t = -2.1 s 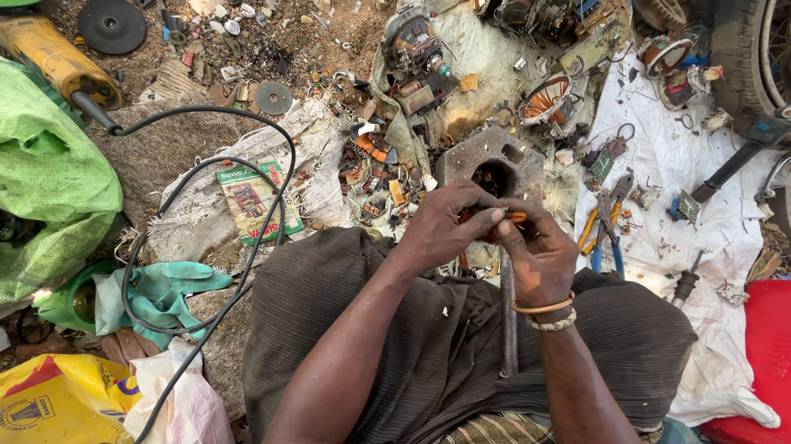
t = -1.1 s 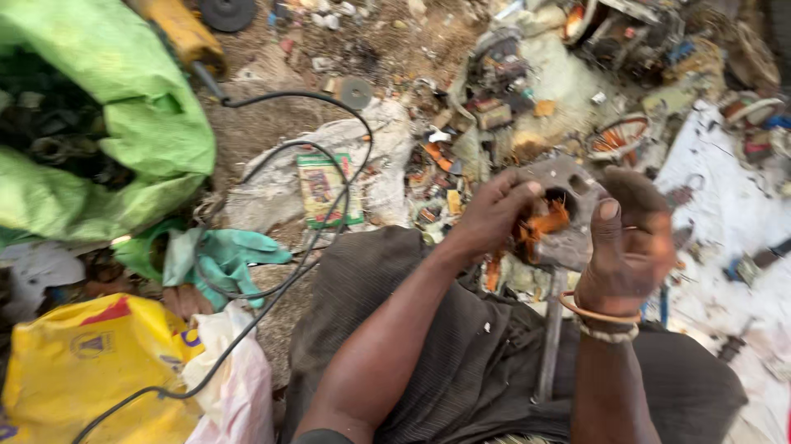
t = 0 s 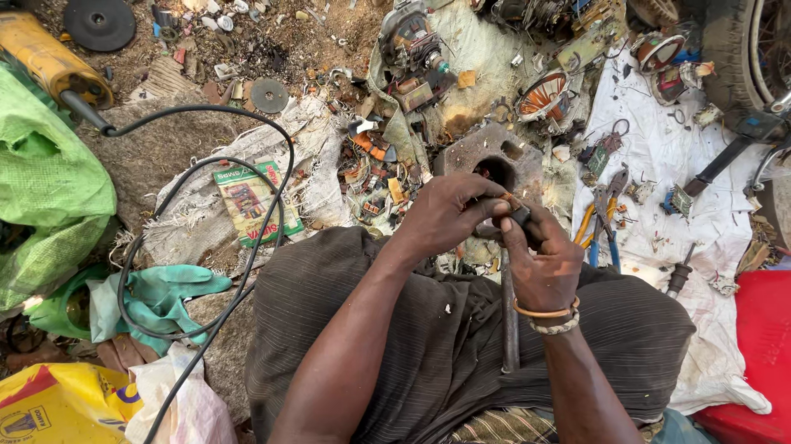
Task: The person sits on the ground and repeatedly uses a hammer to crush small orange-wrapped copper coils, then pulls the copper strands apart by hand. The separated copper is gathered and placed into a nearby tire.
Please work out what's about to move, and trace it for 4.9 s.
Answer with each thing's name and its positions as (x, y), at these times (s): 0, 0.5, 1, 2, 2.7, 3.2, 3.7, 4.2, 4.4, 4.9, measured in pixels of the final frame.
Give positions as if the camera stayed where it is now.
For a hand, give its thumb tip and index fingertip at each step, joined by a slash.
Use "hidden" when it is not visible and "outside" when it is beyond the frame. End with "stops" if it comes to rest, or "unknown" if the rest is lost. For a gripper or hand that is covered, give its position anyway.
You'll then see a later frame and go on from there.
orange-wrapped copper coil: (509, 207) (508, 210) (490, 227) (484, 217) (478, 192) (478, 197) (476, 202) (470, 211) stops
left hand: (504, 205)/(502, 193) (487, 181)/(484, 184) (497, 207)/(497, 199) (480, 182)/(476, 186) (484, 191)/(477, 169) (485, 212)/(477, 188) (482, 208)/(477, 210) (474, 217)/(467, 224) (474, 218)/(467, 222) (468, 219)/(456, 225)
right hand: (506, 222)/(516, 199) (522, 220)/(536, 201) (505, 216)/(512, 195) (516, 206)/(521, 199) (516, 209)/(511, 192) (498, 210)/(511, 193) (495, 208)/(501, 196) (481, 217)/(483, 208) (489, 211)/(486, 205) (478, 221)/(479, 216)

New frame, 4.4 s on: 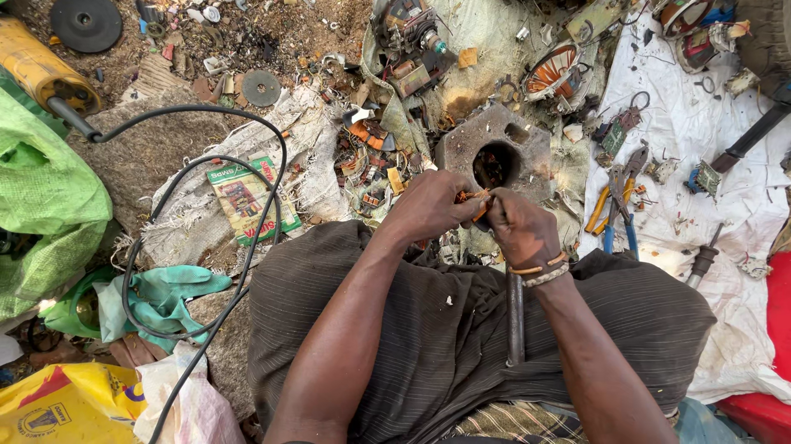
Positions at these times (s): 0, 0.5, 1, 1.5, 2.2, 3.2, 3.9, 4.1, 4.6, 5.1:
metal-handled hammer: (514, 290) (514, 290) (514, 290) (514, 290) (501, 242) (513, 234) (528, 260) (532, 292) stops
orange-wrapped copper coil: (476, 201) (473, 206) (465, 204) (460, 188) (455, 193) (456, 192) (449, 188) (457, 186) (422, 165) (425, 159)
left hand: (478, 210)/(472, 213) (472, 210)/(460, 217) (469, 201)/(455, 202) (455, 194)/(447, 182) (431, 191)/(438, 175) (429, 189)/(438, 173) (449, 198)/(440, 188) (457, 192)/(443, 182) (425, 168)/(411, 162) (426, 163)/(414, 158)
right hand: (495, 201)/(492, 195) (483, 212)/(485, 207) (479, 209)/(479, 202) (503, 218)/(510, 206) (488, 251)/(509, 216) (502, 245)/(526, 196) (528, 255)/(533, 236) (573, 191)/(577, 179) (575, 161)/(574, 156) (562, 163)/(553, 143)

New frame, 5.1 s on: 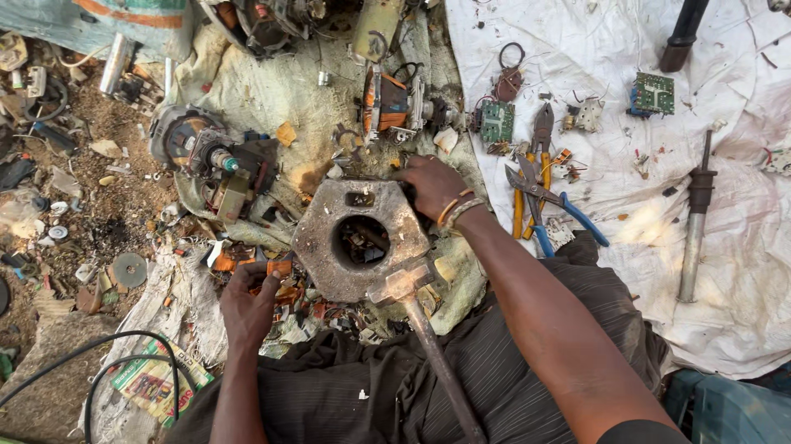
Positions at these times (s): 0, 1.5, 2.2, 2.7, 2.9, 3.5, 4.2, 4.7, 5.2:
orange-wrapped copper coil: (277, 268) (294, 329) (313, 329) (318, 346) (322, 345) (328, 342) (300, 308) (297, 315) (294, 319)
left hand: (276, 274)/(268, 271) (283, 328)/(273, 304) (310, 336)/(316, 309) (313, 344)/(321, 321) (309, 349)/(306, 321) (319, 348)/(317, 332) (297, 319)/(295, 296) (282, 320)/(286, 308) (271, 317)/(274, 309)
right hand: (414, 194)/(397, 180) (300, 324)/(304, 308) (334, 343)/(335, 317) (340, 330)/(334, 312) (332, 326)/(336, 311) (349, 329)/(348, 317) outside (316, 322)/(321, 301) (320, 327)/(318, 310)

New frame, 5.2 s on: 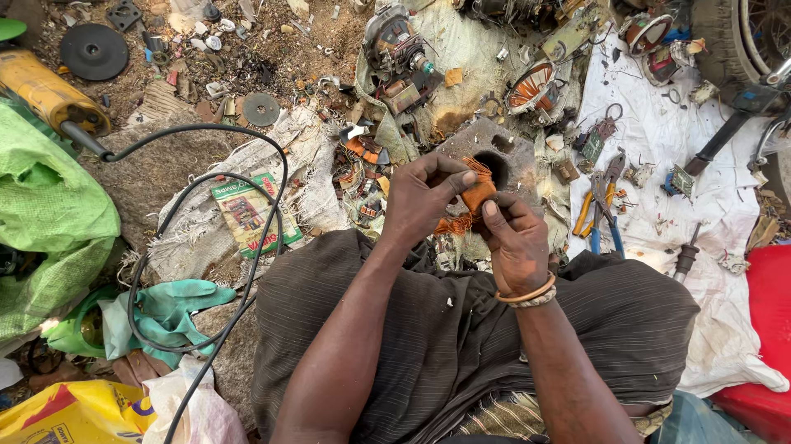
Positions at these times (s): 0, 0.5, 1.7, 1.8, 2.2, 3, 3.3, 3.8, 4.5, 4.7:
orange-wrapped copper coil: (476, 191) (469, 182) (487, 203) (487, 204) (493, 211) (496, 209) (498, 212) (490, 208) (486, 208) (493, 217)
left hand: (471, 177)/(466, 174) (462, 173)/(459, 172) (462, 177)/(438, 186) (463, 176)/(440, 184) (487, 201)/(484, 180) (479, 195)/(482, 189) (483, 189)/(486, 188) (480, 189)/(479, 187) (478, 202)/(471, 199) (480, 212)/(477, 203)
right hand: (494, 208)/(490, 196) (564, 193)/(530, 194) (497, 219)/(502, 206) (502, 217)/(504, 205) (495, 211)/(497, 203) (497, 203)/(501, 192) (505, 203)/(509, 184) (495, 209)/(501, 186) (499, 210)/(505, 196) (496, 214)/(504, 193)

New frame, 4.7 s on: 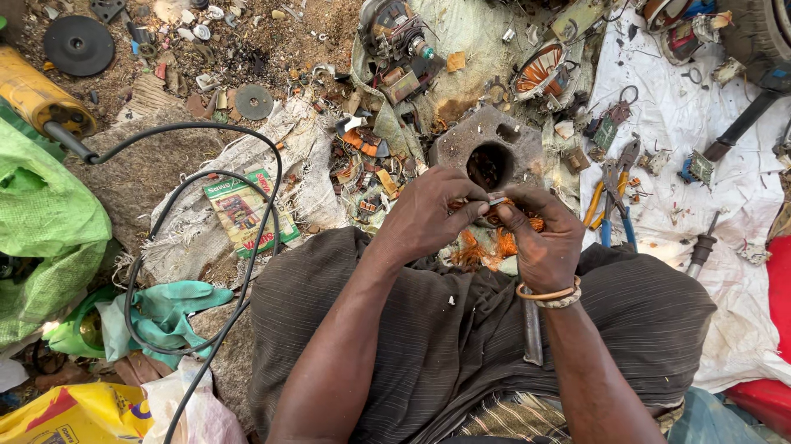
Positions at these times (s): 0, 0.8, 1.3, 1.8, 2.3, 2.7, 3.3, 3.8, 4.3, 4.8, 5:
orange-wrapped copper coil: (497, 213) (497, 203) (485, 204) (476, 218) (486, 196) (490, 196) (496, 201) (487, 196) (471, 171) (483, 191) (491, 183)
left hand: (484, 209)/(481, 199) (476, 179)/(482, 177) (482, 187)/(482, 178) (470, 179)/(468, 177) (490, 201)/(497, 171) (493, 205)/(504, 171) (477, 207)/(499, 192) (483, 186)/(488, 174) (473, 181)/(475, 168) (477, 177)/(476, 167) (473, 181)/(474, 157)
right hand: (500, 210)/(509, 188) (505, 208)/(517, 187) (493, 203)/(496, 194) (485, 215)/(486, 200) (500, 198)/(501, 189) (500, 199)/(501, 193) (494, 212)/(500, 214) (504, 202)/(503, 192) (541, 186)/(533, 186) (484, 213)/(487, 199) (500, 215)/(496, 205)

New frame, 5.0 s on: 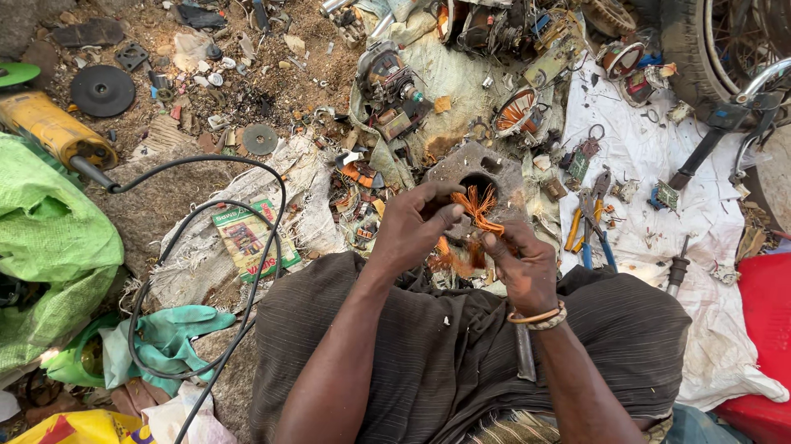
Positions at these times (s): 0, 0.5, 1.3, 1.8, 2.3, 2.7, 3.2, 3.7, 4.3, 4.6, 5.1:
orange-wrapped copper coil: (476, 212) (469, 231) (471, 251) (477, 246) (481, 251) (490, 248) (483, 263) (459, 228) (439, 226) (468, 233) (481, 231)
left hand: (459, 210)/(460, 189) (465, 207)/(467, 205) (471, 229)/(475, 223) (474, 223)/(471, 228) (474, 224)/(473, 228) (472, 239)/(479, 226) (486, 239)/(498, 221) (447, 193)/(445, 185) (428, 184)/(429, 177) (457, 197)/(455, 188) (468, 221)/(465, 188)
right hand: (487, 242)/(482, 233) (474, 250)/(472, 245) (469, 255)/(470, 249) (481, 260)/(485, 249) (485, 247)/(489, 239) (505, 235)/(507, 229) (516, 226)/(488, 234) (513, 234)/(487, 237) (450, 222)/(474, 162) (479, 244)/(486, 222) (493, 261)/(497, 224)

